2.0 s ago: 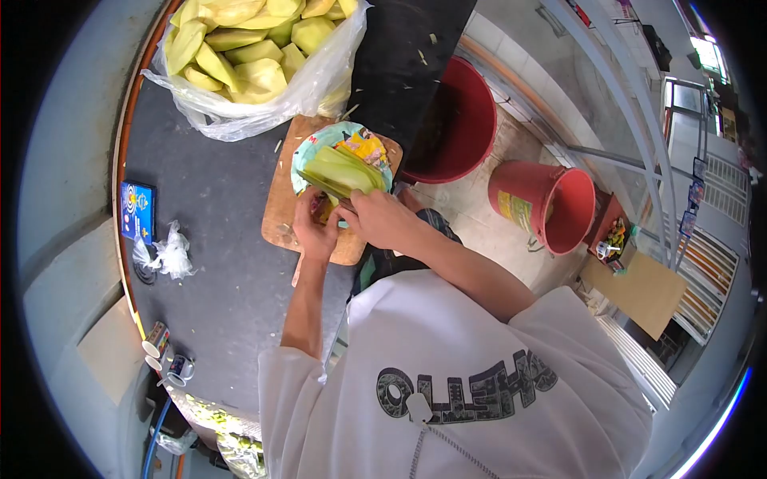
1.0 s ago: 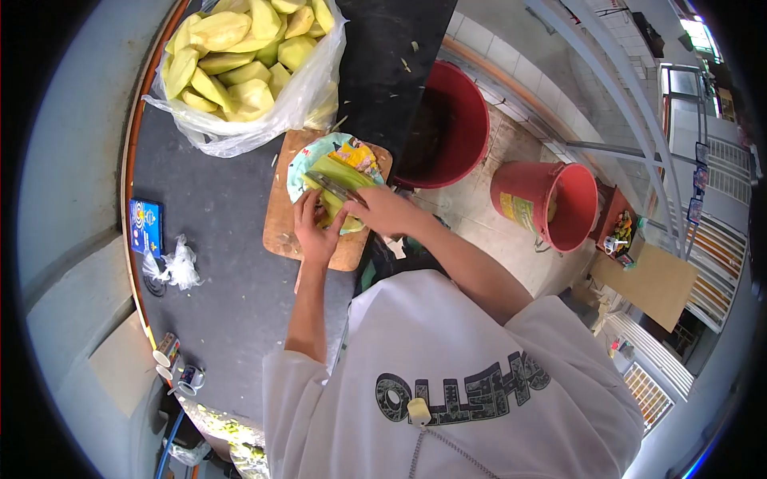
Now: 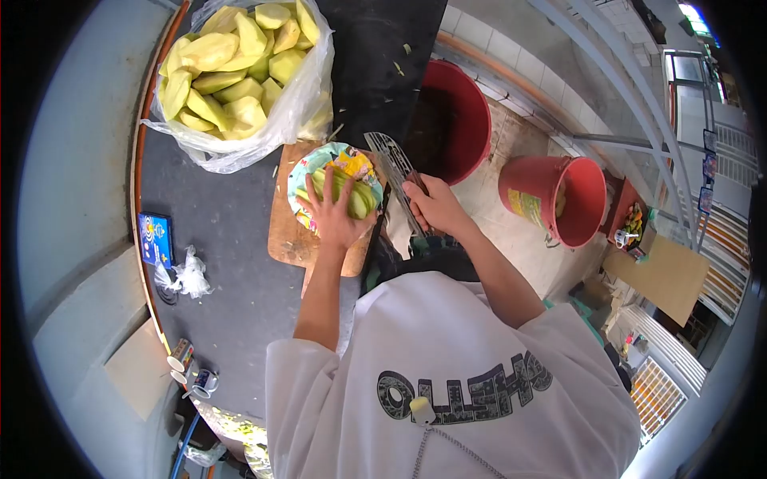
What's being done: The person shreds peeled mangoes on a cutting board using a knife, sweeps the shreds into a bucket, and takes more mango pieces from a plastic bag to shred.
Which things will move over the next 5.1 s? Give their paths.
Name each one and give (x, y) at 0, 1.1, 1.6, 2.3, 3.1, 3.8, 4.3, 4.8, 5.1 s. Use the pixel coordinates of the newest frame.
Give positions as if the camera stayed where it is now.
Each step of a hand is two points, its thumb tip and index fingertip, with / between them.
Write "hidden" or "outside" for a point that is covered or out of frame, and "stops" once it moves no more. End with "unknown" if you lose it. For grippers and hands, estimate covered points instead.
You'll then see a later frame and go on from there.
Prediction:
kitchen knife with patterned blade: (397, 171) (380, 178) (378, 178) (362, 188) (351, 178) (332, 193) (331, 193) (338, 185) (333, 192)
left hand: (373, 210)/(353, 178) (344, 235)/(303, 193) (347, 240)/(327, 200) (359, 233)/(341, 195) (355, 228)/(345, 194) (356, 225)/(348, 200) (353, 221)/(348, 198) (349, 221)/(346, 197) (347, 224)/(348, 199)
right hand: (406, 185)/(409, 197) (395, 199)/(407, 202) (394, 206)/(405, 205) (379, 213)/(392, 207) (371, 200)/(382, 190) (371, 209)/(376, 197) (371, 208)/(372, 197) (376, 200)/(377, 190) (369, 210)/(367, 189)

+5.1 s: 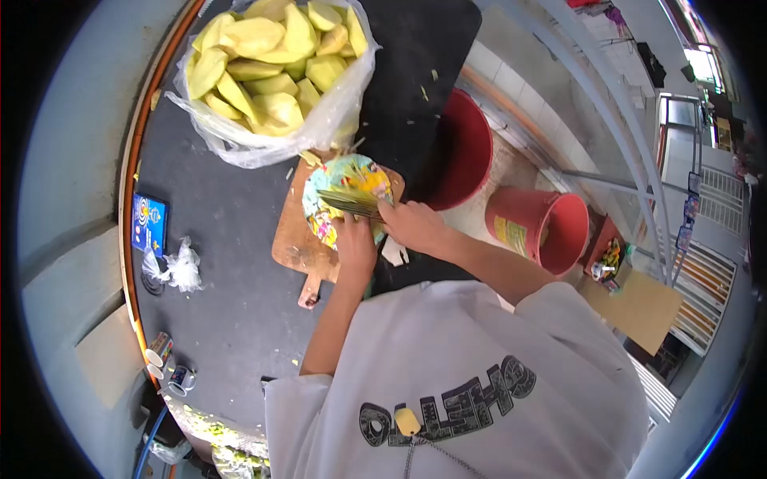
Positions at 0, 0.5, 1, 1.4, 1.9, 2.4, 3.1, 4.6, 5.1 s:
kitchen knife with patterned blade: (354, 204) (357, 199) (357, 197) (356, 205) (360, 203) (365, 213) (361, 209) (371, 227) (366, 224)
right hand: (387, 226)/(387, 205) (389, 215)/(391, 200) (389, 212)/(389, 202) (396, 224)/(396, 214) (390, 215)/(391, 205) (399, 226)/(401, 214) (397, 223)/(400, 212) (399, 233)/(401, 223) (394, 233)/(398, 223)

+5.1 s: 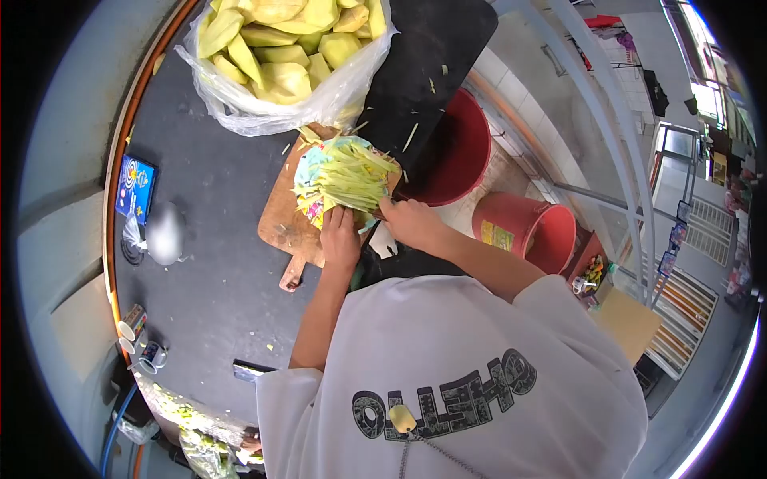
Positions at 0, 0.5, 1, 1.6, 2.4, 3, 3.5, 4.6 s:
right hand: (388, 220)/(392, 211) (393, 232)/(397, 218) (390, 224)/(393, 211) (394, 235)/(397, 222) (388, 228)/(391, 216) (389, 235)/(393, 221) (382, 227)/(385, 215) (384, 229)/(388, 216)

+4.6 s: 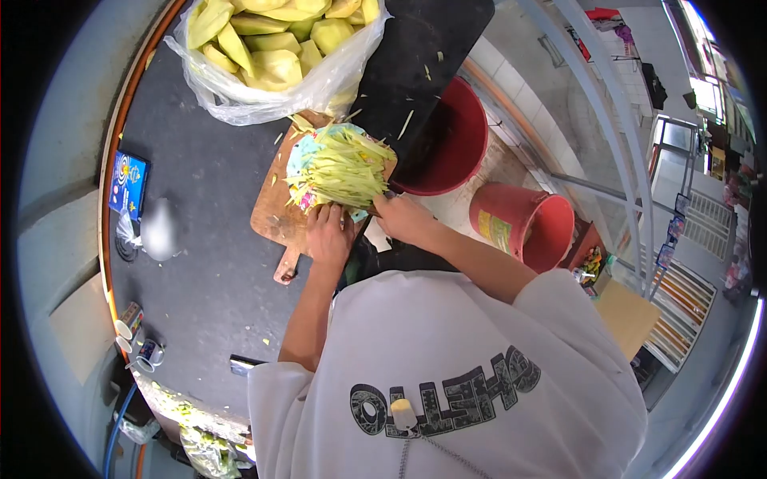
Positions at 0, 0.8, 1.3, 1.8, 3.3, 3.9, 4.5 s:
kitchen knife with patterned blade: (352, 206) (350, 210) (353, 215) (350, 211) (348, 217) (345, 216) (344, 224)
left hand: (346, 216)/(342, 207) (345, 217)/(342, 209) (345, 218)/(342, 212) (344, 219)/(341, 211) (337, 226)/(337, 215) (333, 226)/(332, 213) (330, 220)/(329, 208)
right hand: (379, 218)/(383, 205) (381, 225)/(385, 212) (382, 233)/(388, 221) (374, 231)/(381, 217) (369, 237)/(377, 225) (368, 235)/(373, 222) (372, 243)/(378, 230)

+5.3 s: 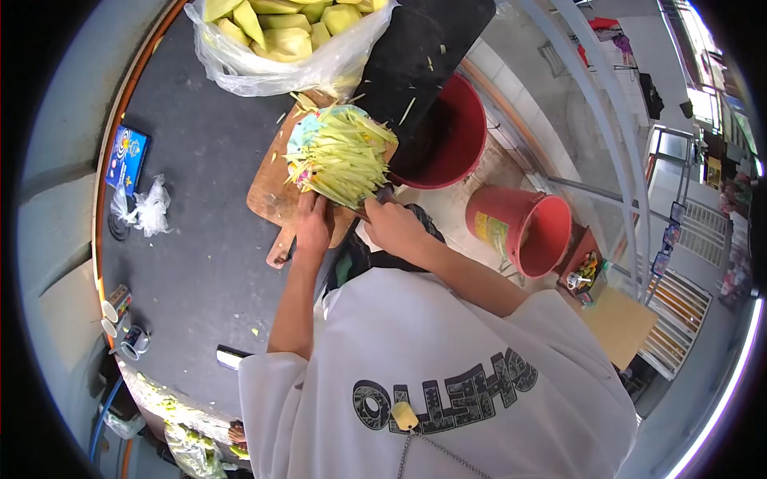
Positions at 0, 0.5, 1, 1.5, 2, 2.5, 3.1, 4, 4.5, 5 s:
kitchen knife with patterned blade: (342, 204) (339, 201) (334, 194) (330, 194) (329, 195) (358, 168) (449, 155) (507, 143) (489, 130) (472, 135)
colorful cartoon-print cloth pad: (336, 153) (336, 153) (336, 153) (336, 153) (336, 153) (336, 156) (342, 148) (467, 100) (430, 78) (354, 140)
left hand: (328, 203)/(328, 192) (327, 205)/(328, 194) (322, 203)/(325, 193) (321, 201)/(324, 193) (321, 201)/(323, 194) (301, 180)/(293, 179) (316, 165)/(314, 169) (478, 99)/(474, 104) (431, 77)/(427, 80) (316, 187)/(314, 193)
right hand: (367, 224)/(373, 210) (365, 222)/(373, 211) (358, 218)/(368, 209) (355, 217)/(363, 208) (355, 219)/(363, 210) (379, 196)/(386, 188) (446, 187)/(449, 187) (490, 160)/(486, 165) (481, 149)/(485, 153) (466, 159)/(472, 161)

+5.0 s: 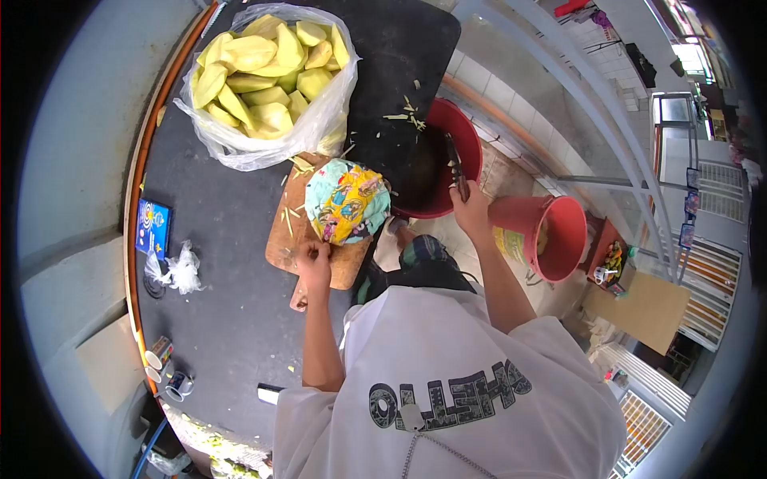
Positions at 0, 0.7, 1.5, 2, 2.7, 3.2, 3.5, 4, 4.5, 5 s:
kitchen knife with patterned blade: (455, 165) (452, 180) (460, 181) (441, 174) (452, 178) (455, 181) (453, 182) (468, 177) (483, 185) (499, 184)
small bunch of mango scraps: (302, 163) (302, 163) (292, 167) (292, 164) (286, 169) (292, 170) (278, 169) (422, 151) hidden hidden
left hand: (323, 239)/(323, 244) (298, 185)/(288, 176) (302, 169)/(290, 165) (297, 167)/(289, 174) (289, 171)/(285, 180) (295, 174)/(289, 178) (279, 171)/(278, 178) (423, 158)/(421, 156) (408, 134)/(385, 111) (445, 122)/(434, 94)
right hand: (453, 190)/(460, 189) (452, 206)/(458, 194) (458, 207)/(464, 197) (442, 201)/(448, 189) (452, 205)/(457, 195) (454, 207)/(459, 198) (452, 209)/(457, 200) (465, 203)/(469, 195) (480, 212)/(486, 204) (495, 209)/(501, 202)

